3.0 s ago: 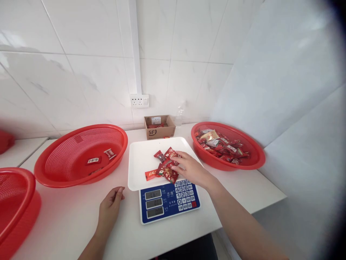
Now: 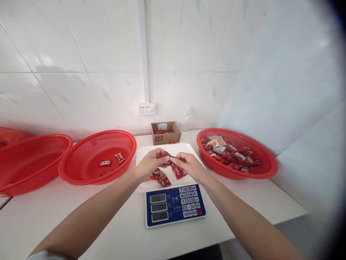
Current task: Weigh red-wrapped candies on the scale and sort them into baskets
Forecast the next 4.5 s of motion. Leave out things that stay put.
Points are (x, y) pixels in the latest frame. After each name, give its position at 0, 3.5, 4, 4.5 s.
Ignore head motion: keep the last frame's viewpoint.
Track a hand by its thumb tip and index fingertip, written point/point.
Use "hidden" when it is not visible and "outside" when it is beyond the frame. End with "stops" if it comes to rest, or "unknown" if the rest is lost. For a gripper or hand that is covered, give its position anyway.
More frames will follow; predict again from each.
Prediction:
dark red candy with picture: (167, 159) (169, 166) stops
red packet with gold and white lettering: (179, 169) (181, 162) stops
red plastic mesh basket: (31, 163) hidden hidden (69, 203)
right hand: (171, 158)/(175, 164) (184, 171)/(179, 167) (182, 173)/(176, 169) (167, 181)/(164, 174)

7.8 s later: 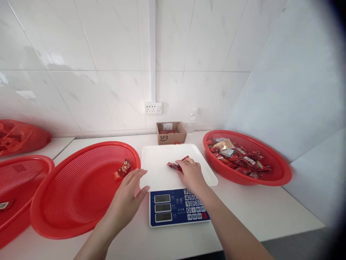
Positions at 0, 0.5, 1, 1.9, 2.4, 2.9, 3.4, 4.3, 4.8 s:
dark red candy with picture: (174, 166) (169, 178) (170, 179) (164, 181) (144, 184) (124, 187) stops
red packet with gold and white lettering: (185, 160) (185, 160) (185, 160) (185, 160) (185, 160) (185, 160) (185, 160) (188, 165) (172, 177)
small red wrapped candy: (182, 171) (182, 171) (182, 171) (182, 171) (182, 171) (175, 178) (171, 180) (118, 180) (105, 195)
left hand: (146, 185)/(146, 171) (171, 179)/(169, 171) (173, 181)/(171, 174) (155, 181)/(156, 171) (139, 175)/(138, 170) (170, 178)/(171, 178) (164, 174)/(164, 185) (127, 174)/(124, 177) (168, 176)/(168, 181)
right hand: (178, 169)/(174, 164) (181, 174)/(170, 169) (175, 177)/(183, 191) (178, 177)/(180, 189) (182, 173)/(184, 173) (175, 180)/(173, 178) (175, 177)/(178, 187) (188, 170)/(188, 161) (178, 184)/(171, 173)

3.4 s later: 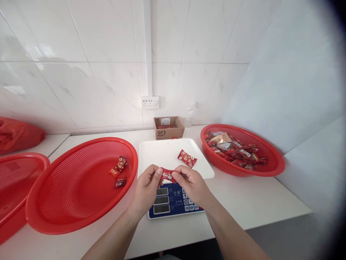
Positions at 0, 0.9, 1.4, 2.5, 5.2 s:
red packet with gold and white lettering: (187, 158) (186, 159) (169, 172) (169, 177) (108, 174)
small red wrapped candy: (168, 175) (115, 175) (103, 188) stops
left hand: (161, 169)/(161, 180) (124, 170)/(121, 173) (165, 171)/(166, 175) (162, 169)/(162, 182) unknown
right hand: (172, 172)/(175, 181) (186, 164)/(185, 155) (175, 178)/(168, 167) (178, 165)/(188, 180) (212, 147)/(218, 148)

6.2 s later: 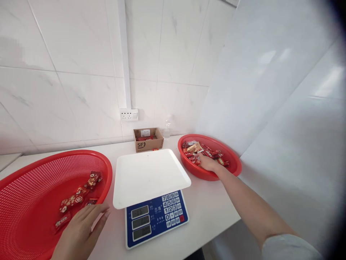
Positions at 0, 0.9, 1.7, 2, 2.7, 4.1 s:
orange-red wrapped candy: hidden (143, 180) (152, 177) (158, 175) hidden (160, 179)
dark red candy with picture: hidden (128, 181) (126, 183) (120, 183) (148, 193) (145, 183)
large plain red packet: hidden (141, 197) (140, 192) (133, 198) (147, 226) (144, 206)
left hand: (108, 215)/(108, 210) (142, 177)/(146, 175) (137, 179)/(148, 186) (132, 182)/(140, 186) (148, 199)/(161, 211) (147, 201)/(147, 192)
right hand: (198, 164)/(197, 156) (142, 183)/(136, 177) (151, 178)/(141, 175) (159, 177)/(153, 170) (149, 193)/(150, 188) (148, 192)/(147, 198)

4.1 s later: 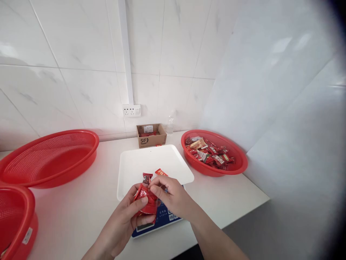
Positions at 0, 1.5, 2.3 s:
large plain red packet: (146, 200) (147, 190) (160, 164)
left hand: (149, 195)/(149, 186) (153, 189)/(149, 187) (133, 181)/(135, 179)
right hand: (150, 187)/(149, 192) (157, 187)/(147, 188) (164, 162)/(165, 170)

